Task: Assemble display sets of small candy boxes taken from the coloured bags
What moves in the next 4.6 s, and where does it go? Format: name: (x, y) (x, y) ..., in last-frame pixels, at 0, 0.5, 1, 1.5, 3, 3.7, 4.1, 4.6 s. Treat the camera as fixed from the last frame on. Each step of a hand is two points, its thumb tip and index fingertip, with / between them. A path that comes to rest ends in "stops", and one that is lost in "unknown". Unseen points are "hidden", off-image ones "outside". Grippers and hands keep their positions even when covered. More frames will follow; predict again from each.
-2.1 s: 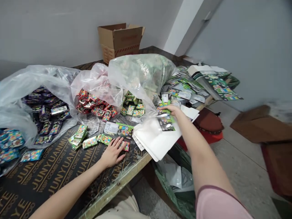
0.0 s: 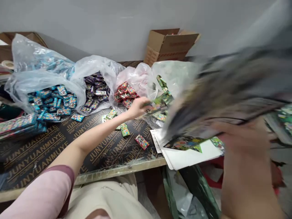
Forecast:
stack of printed plastic sleeves: (224, 100) (118, 146) (112, 146) (113, 142) (115, 118) (113, 121) stops
printed display sleeve: hidden hidden hidden hidden hidden hidden (65, 161) (66, 170)
left hand: (149, 109)/(150, 108) (108, 141)/(112, 139) (109, 147)/(111, 139) (111, 127)/(111, 127) (103, 121)/(106, 121) (80, 149)/(82, 135) (63, 155)/(81, 152) (69, 162)/(80, 153)
right hand: (196, 118)/(211, 97) (119, 143)/(115, 141) (112, 134)/(113, 125) (120, 138)/(129, 130) (114, 124)/(114, 118) (92, 143)/(91, 139) (73, 146)/(77, 135) (72, 161)/(73, 150)

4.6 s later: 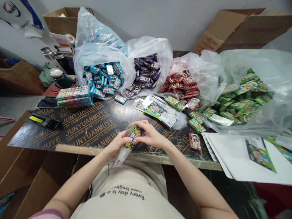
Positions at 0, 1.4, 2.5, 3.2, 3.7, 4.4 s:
printed display sleeve: (128, 145) (140, 134) (137, 138) (111, 130) (104, 130) (107, 133)
blue candy box: (120, 99) (120, 99) (120, 99) (121, 99) (117, 122) (129, 134)
left hand: (133, 138)/(137, 133) (138, 132)/(138, 125) (136, 128)/(138, 128) (95, 122)/(93, 121) (117, 119)/(118, 120) (118, 141)/(120, 120)
right hand: (132, 138)/(132, 128) (144, 126)/(145, 123) (145, 127)/(143, 126) (123, 105)/(125, 97) (119, 132)/(118, 117) (130, 141)/(131, 127)

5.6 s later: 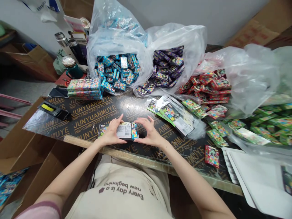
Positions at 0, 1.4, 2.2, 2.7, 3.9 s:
printed display sleeve: (116, 130) (102, 129) (113, 130) (127, 133) (130, 136)
left hand: (126, 141)/(122, 113) (130, 134)/(128, 136) (122, 138)/(125, 115) (133, 139)/(139, 121) (136, 145)/(142, 122)
right hand: (135, 140)/(135, 122) (133, 142)/(133, 118) (131, 141)/(130, 124) (180, 125)/(188, 115) (153, 148)/(150, 132)

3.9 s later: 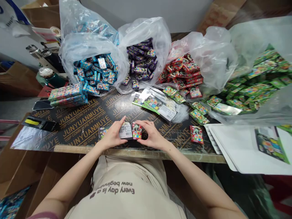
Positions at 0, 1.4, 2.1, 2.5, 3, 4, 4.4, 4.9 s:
printed display sleeve: (116, 132) (108, 130) (108, 130) (110, 128) (111, 127) (131, 130) (132, 133) (134, 135)
green candy box: (170, 92) (135, 114) (130, 123) (135, 123) (134, 126) hidden hidden hidden
left hand: (125, 140)/(125, 116) (132, 128)/(125, 110) (129, 124)/(127, 127) (118, 137)/(119, 116) (117, 135)/(116, 112) (124, 114)/(127, 119) (130, 117)/(130, 117) (135, 118)/(132, 116)
right hand: (139, 139)/(134, 124) (146, 113)/(145, 112) (131, 133)/(133, 112) (133, 130)/(136, 116) (133, 133)/(134, 117) (141, 109)/(140, 109) (143, 115)/(141, 114) (141, 118)/(142, 116)

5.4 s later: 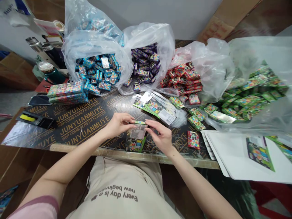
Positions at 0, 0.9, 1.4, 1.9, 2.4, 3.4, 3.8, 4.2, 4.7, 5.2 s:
printed display sleeve: (136, 137) (101, 121) (114, 128) (120, 133) (118, 131) (115, 126) stops
white sticker sheet: hidden hidden (207, 146) (215, 145) (214, 144) (151, 128) (152, 133) (160, 147) (157, 152) (157, 152)
left hand: (138, 127)/(136, 125) (95, 109)/(94, 109) (108, 114)/(106, 113) (127, 119)/(124, 117) (123, 125)/(122, 124) (144, 138)/(132, 115) (142, 141)/(140, 134) (144, 137)/(141, 139) (150, 136)/(146, 135) (152, 132)/(148, 133)
right hand: (147, 127)/(145, 124) (109, 94)/(108, 89) (184, 126)/(183, 122) (213, 152)/(206, 150) (214, 150)/(207, 151) (157, 145)/(161, 134) (156, 146)/(156, 139) (170, 144)/(167, 148) (158, 139)/(160, 139) (157, 134)/(159, 135)

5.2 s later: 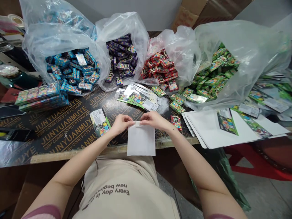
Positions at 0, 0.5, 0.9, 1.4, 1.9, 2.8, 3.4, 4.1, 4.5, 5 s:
white sticker sheet: (141, 139) (143, 137) (142, 131) (143, 133) stops
red candy box: (177, 123) (177, 123) (177, 123) (165, 122) (152, 122) (149, 121) stops
left hand: (136, 122)/(133, 123) (131, 121)/(130, 122) (128, 119)/(128, 120) (131, 120)/(130, 121) (131, 119)/(130, 120) (130, 120)/(131, 120) (130, 121)/(129, 118) (130, 121)/(127, 115) (131, 121)/(128, 114) (130, 122)/(130, 116)
right hand: (141, 123)/(143, 123) (136, 118)/(136, 114) (151, 108)/(148, 104) (169, 112)/(172, 101) (154, 127)/(156, 115) (138, 116)/(137, 117) (134, 120)/(129, 112) (132, 119)/(127, 114) (133, 120)/(127, 110) (134, 120)/(128, 109)

